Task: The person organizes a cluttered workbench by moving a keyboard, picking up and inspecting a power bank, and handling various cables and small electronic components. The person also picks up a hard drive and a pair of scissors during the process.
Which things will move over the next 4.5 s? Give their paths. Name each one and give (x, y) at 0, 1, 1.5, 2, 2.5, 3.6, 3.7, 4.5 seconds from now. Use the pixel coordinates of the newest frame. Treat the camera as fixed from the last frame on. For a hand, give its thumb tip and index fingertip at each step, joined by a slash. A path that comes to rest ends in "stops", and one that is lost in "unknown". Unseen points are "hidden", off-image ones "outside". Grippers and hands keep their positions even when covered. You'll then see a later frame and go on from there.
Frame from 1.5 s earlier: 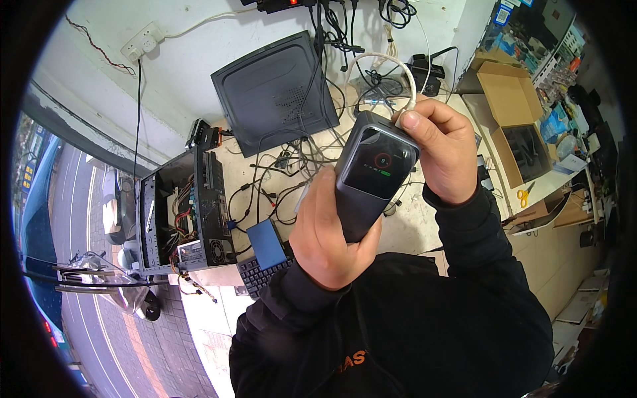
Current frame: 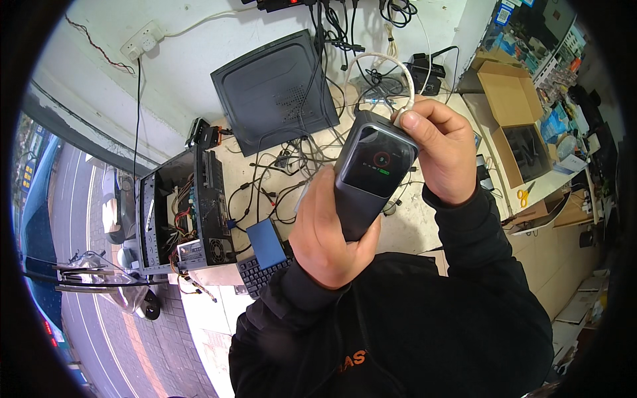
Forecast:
dark gray power bank: (369, 176) (438, 133) (432, 144) stops
white charging cable: (388, 57) (423, 99) stops
black and silver battery pack: hidden (480, 173) (480, 173) (479, 169) (475, 169) (473, 178) (476, 177) (416, 164)
small black power adapter with cord: hidden (465, 160) (465, 160) (465, 160) (465, 160) (465, 160) (465, 160) (448, 168)
left hand: (366, 208)/(330, 165) (312, 230)/(305, 216) (299, 250)/(294, 240) (280, 261)/(276, 254) (296, 258)/(294, 252) (313, 254)/(310, 247) (313, 253)/(311, 246) (408, 170)/(402, 161)
right hand: (406, 116)/(397, 121) (437, 134)/(439, 132) (429, 142)/(434, 148) (475, 184)/(482, 182) (469, 183)/(484, 178) (476, 175)/(481, 182) (479, 176)/(483, 182) (449, 163)/(438, 162)

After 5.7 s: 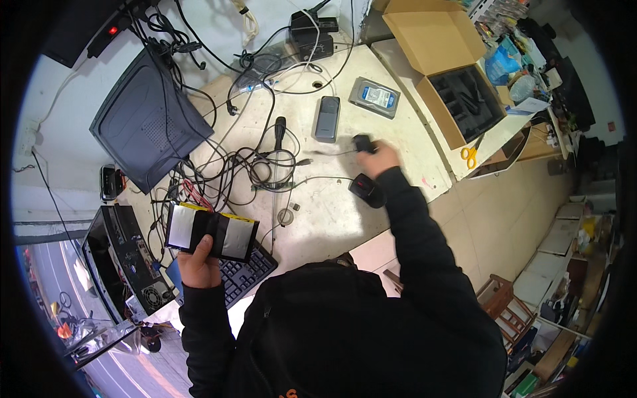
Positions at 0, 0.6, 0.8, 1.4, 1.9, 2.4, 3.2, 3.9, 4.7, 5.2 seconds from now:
dark gray power bank: (327, 118) (327, 118) (327, 118) (327, 113) (341, 112) (338, 110) (340, 104) (347, 110) (342, 102) (342, 102)
black and silver battery pack: (212, 233) (237, 230) (262, 230) (264, 226) (261, 224) (261, 226) (255, 231) (254, 230) (260, 232) (270, 232)
small black power adapter with cord: (364, 145) (414, 152) stops
hard drive with blue label: (375, 98) (375, 98) (375, 98) (375, 98) (375, 98) (375, 98) (375, 98) (375, 98) (370, 95) (387, 111)
left hand: (207, 237)/(199, 216) (236, 241)/(230, 219) (259, 242)/(256, 222) (261, 234)/(256, 216) (258, 229)/(253, 213) (257, 232)/(252, 215) (250, 237)/(247, 225) (250, 232)/(249, 227) (258, 235)/(254, 225) (269, 236)/(267, 226)
right hand: (363, 153)/(374, 149) (402, 170)/(413, 151) (396, 189)/(396, 166) (312, 129)/(340, 116) (340, 131)/(353, 109) (338, 131)/(353, 104) (337, 117)/(351, 106) (366, 109)/(345, 110) (371, 109)/(385, 81) (379, 122)/(401, 108)

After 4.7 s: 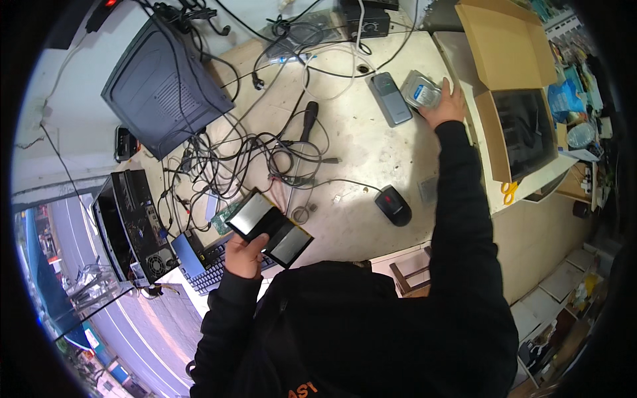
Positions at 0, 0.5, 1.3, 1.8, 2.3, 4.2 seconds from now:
black and silver battery pack: (270, 228) (276, 231) (234, 263) (318, 244) hidden (293, 279)
hard drive with blue label: (422, 93) (438, 118) (414, 136) (411, 150) (405, 170) (405, 170)
thick black cable: (287, 149) (287, 149) (287, 149) (304, 165) (148, 395) (59, 293)
left hand: (265, 236)/(264, 224) (277, 239)/(277, 226) (234, 271)/(227, 254) (320, 243)/(324, 228) (313, 290)/(294, 272) (51, 233)/(60, 234)
right hand: (419, 108)/(442, 80) (425, 129)/(453, 117) (397, 154)/(420, 139) (346, 117)/(336, 125) unknown

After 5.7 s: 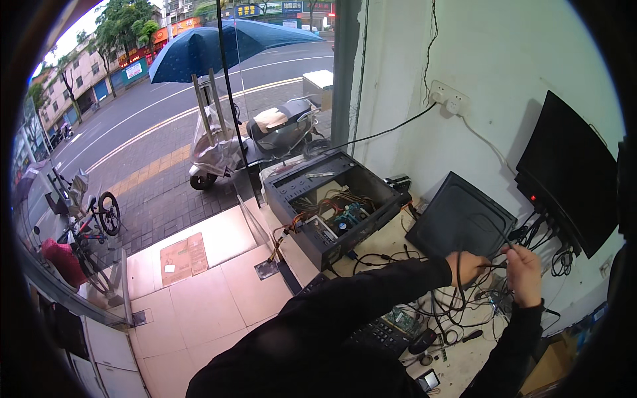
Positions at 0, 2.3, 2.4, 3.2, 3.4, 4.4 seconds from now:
thick black cable: (462, 279) (500, 298) (485, 345) (507, 289) (507, 294) (512, 294)
left hand: (477, 275)/(487, 260) (455, 237)/(462, 233) (471, 238)/(473, 238) (489, 266)/(491, 277) (499, 280)/(512, 269) (500, 280)/(487, 285)

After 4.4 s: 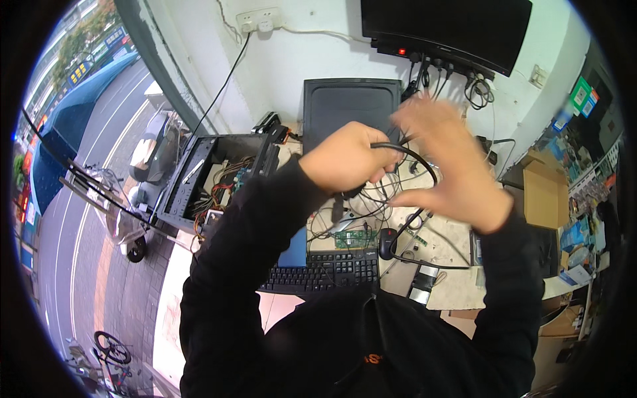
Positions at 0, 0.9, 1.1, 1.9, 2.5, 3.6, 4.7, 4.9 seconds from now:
thick black cable: (423, 162) (403, 158) (359, 133) (331, 172) (345, 210) (354, 187) (354, 195) (363, 205)
left hand: (394, 157)/(383, 170) (329, 161)/(324, 162) (364, 162)/(347, 150) (347, 179)/(322, 175) (349, 236)/(347, 205) (382, 228)/(365, 192) (365, 216)/(357, 189) (377, 229)/(377, 205)
right hand: (410, 179)/(414, 112) (442, 186)/(435, 178) (376, 190)/(376, 192) (357, 235)/(359, 227) (365, 218)/(373, 211) (374, 146)/(365, 181) (345, 220)/(356, 172) (336, 231)/(367, 181)

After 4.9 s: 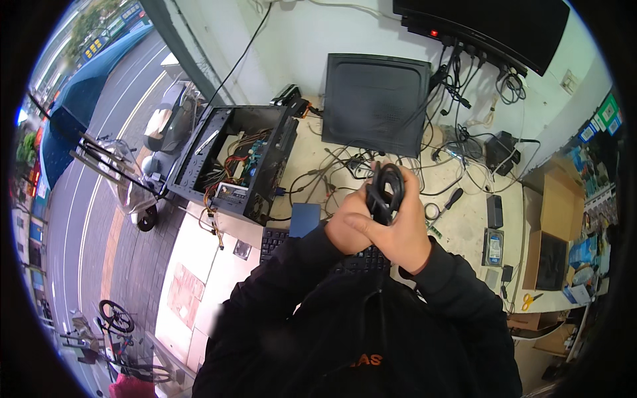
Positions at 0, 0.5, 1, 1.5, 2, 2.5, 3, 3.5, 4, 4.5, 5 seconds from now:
thick black cable: (384, 192) (405, 198) (400, 205) (396, 193) (395, 196) (393, 200) (386, 201) (380, 201) (418, 225) (477, 255) (414, 248)
left hand: (396, 219)/(399, 193) (404, 216)/(404, 196) (408, 210)/(404, 205) (404, 195)/(397, 191) (410, 232)/(409, 227) (405, 229)/(406, 210) (405, 274)/(402, 264) (392, 236)/(395, 216) (391, 242)/(393, 237) (353, 236)/(356, 240) (418, 275)/(411, 250)
right hand: (353, 217)/(392, 166) (386, 196)/(391, 185) (392, 161)/(397, 179) (397, 138)/(398, 175) (357, 317)/(392, 304) (379, 157)/(386, 174) (383, 289)/(417, 291) (374, 167)/(371, 179) (419, 212)/(410, 215) (470, 259)/(477, 258) (407, 256)/(402, 245)

